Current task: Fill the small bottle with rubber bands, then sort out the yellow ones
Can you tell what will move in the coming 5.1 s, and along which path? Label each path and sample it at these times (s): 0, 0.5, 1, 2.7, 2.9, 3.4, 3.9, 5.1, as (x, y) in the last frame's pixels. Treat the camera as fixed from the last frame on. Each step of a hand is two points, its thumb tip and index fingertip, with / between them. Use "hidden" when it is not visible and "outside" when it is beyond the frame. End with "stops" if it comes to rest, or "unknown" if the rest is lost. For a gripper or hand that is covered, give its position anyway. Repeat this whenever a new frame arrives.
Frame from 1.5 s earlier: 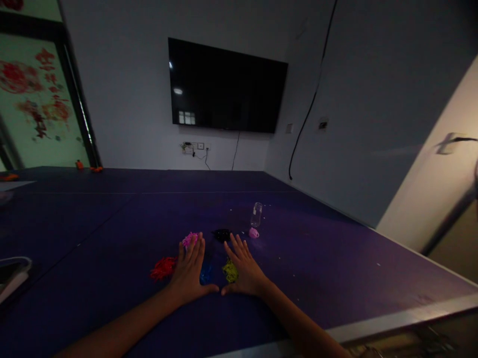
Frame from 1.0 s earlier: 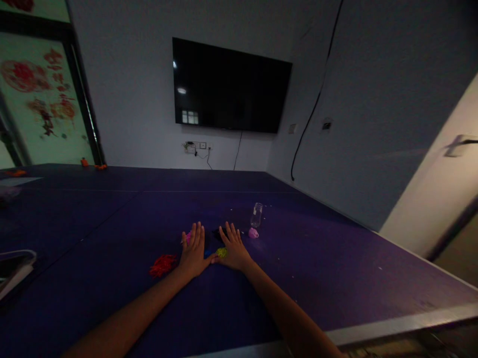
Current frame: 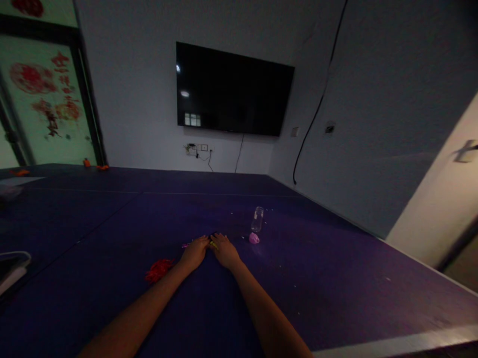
pile of colorful rubber bands: (208, 244) (204, 253) (202, 253) (207, 259) (206, 259) (207, 255) (207, 254) (199, 251)
left hand: (205, 246)/(214, 241) (200, 246)/(198, 233) (176, 254)/(167, 246) (205, 234)/(210, 233) (201, 231)/(208, 232) (194, 227)/(205, 232) (195, 226)/(206, 232) (189, 225)/(207, 232)
right hand: (210, 247)/(208, 239) (206, 248)/(208, 233) (217, 233)/(217, 230) (205, 240)/(202, 233) (205, 238)/(201, 231) (211, 232)/(207, 227) (212, 231)/(203, 233) (196, 257)/(191, 251)

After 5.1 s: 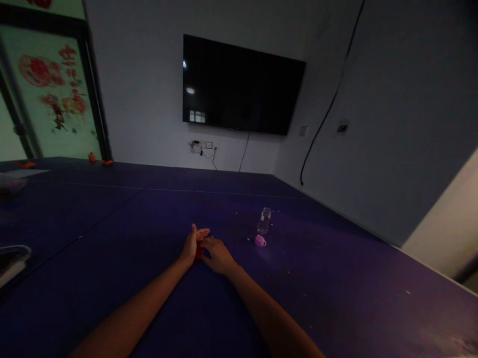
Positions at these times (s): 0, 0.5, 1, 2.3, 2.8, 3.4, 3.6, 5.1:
pile of colorful rubber bands: (202, 252) (211, 253) (212, 256) (207, 251) (210, 254) (210, 255) (210, 255) (204, 258)
left hand: (193, 224)/(210, 232) (197, 225)/(211, 234) (199, 226)/(210, 232) (189, 226)/(201, 230) (196, 228)/(205, 230) (203, 227)/(208, 230) (200, 226)/(208, 230) (198, 225)/(210, 232)
right hand: (198, 257)/(194, 251) (215, 241)/(207, 234) (223, 231)/(216, 230) (215, 238)/(214, 233) (227, 231)/(219, 226) (217, 231)/(209, 228) (216, 231)/(206, 232) (192, 287)/(198, 242)

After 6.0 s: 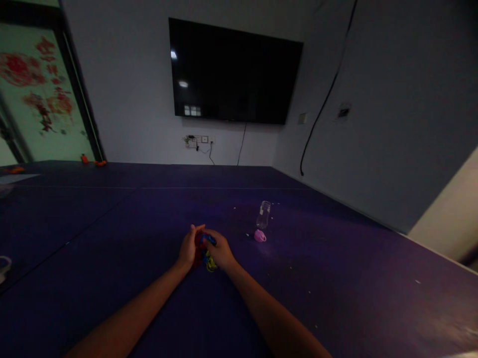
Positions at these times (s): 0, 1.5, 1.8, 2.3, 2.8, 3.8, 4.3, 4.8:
small clear bottle: (263, 215) (263, 215) (263, 215) (263, 215) (263, 215) (265, 208) (220, 215) (177, 239)
left hand: (193, 225)/(205, 226) (188, 226)/(201, 228) (184, 225)/(199, 227) (193, 223)/(207, 231) (188, 222)/(204, 231) (180, 222)/(194, 221) (203, 233)/(197, 216) (173, 243)/(180, 231)
right hand: (204, 240)/(199, 231) (220, 228)/(213, 225) (215, 227)/(206, 227) (217, 226)/(203, 230) (223, 223)/(209, 229) (261, 207)/(275, 197) (225, 215)/(231, 207) (211, 233)/(208, 226)

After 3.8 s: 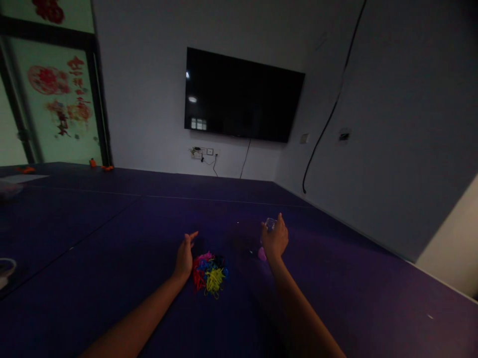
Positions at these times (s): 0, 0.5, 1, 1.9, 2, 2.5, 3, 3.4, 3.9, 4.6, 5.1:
small clear bottle: (270, 226) (225, 230) (182, 253) (193, 240) (193, 240) (194, 241) (197, 244) (196, 244) (193, 244) stops
small bunch of yellow and black rubber bands: hidden hidden hidden hidden (216, 261) (213, 237) (208, 236) (206, 236) (203, 237) stops
left hand: (186, 235)/(199, 234) (208, 248)/(203, 230) (177, 257)/(185, 244) (193, 246)/(195, 229) (194, 245)/(194, 228) (197, 248)/(195, 229) (198, 252)/(198, 232) (198, 251)/(198, 232) (197, 249)/(197, 232) stops
right hand: (266, 224)/(280, 215) (231, 231)/(237, 223) (216, 249)/(214, 241) (215, 267)/(211, 263) (214, 263)/(211, 260) (211, 238)/(207, 235) (205, 238)/(204, 234) (202, 239)/(203, 232) (202, 236)/(201, 237) (200, 235)/(202, 230) (201, 233)/(198, 228)

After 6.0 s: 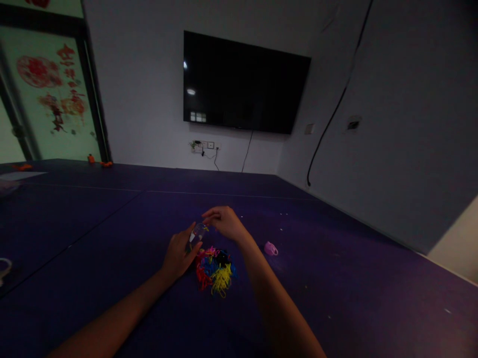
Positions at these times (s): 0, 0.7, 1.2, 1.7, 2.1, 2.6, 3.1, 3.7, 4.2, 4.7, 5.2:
small bunch of mostly pink rubber bands: hidden hidden hidden hidden hidden hidden hidden (206, 251) (212, 239) (214, 231) (210, 230)
left hand: (199, 242)/(197, 224) (198, 243)/(196, 224) (200, 244)/(198, 226) (200, 244)/(198, 226) (198, 242)/(196, 224) (193, 237)/(189, 221) (194, 237)/(188, 221) (195, 239)/(191, 223) (198, 242)/(197, 226) (201, 249)/(203, 232) (201, 249)/(203, 231)
right hand: (209, 223)/(200, 220) (208, 217)/(202, 213) (208, 229)/(199, 220) (208, 228)/(200, 222) (206, 216)/(203, 209) (208, 229)/(202, 223) (198, 275)/(194, 260) (208, 262)/(200, 257) (216, 244)/(208, 241) (215, 236)/(209, 232) (210, 237)/(205, 233)

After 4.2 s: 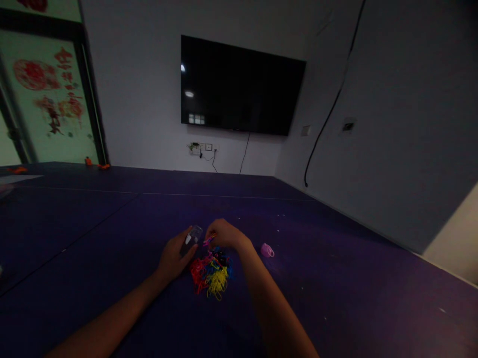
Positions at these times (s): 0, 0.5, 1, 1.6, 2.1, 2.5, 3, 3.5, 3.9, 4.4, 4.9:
small bunch of mostly pink rubber bands: (208, 242) (210, 233) (206, 233) (206, 233) (207, 231) (206, 232) (205, 233) (204, 235) (205, 238) (201, 240) hidden
right hand: (212, 247)/(205, 244) (212, 238)/(206, 235) (206, 240)/(201, 235) (207, 241)/(200, 233) (207, 241)/(201, 231) (208, 240)/(201, 230) (208, 239)/(200, 229) (208, 236)/(200, 228) (208, 236)/(199, 228) (210, 235)/(199, 229) (215, 233)/(203, 231)

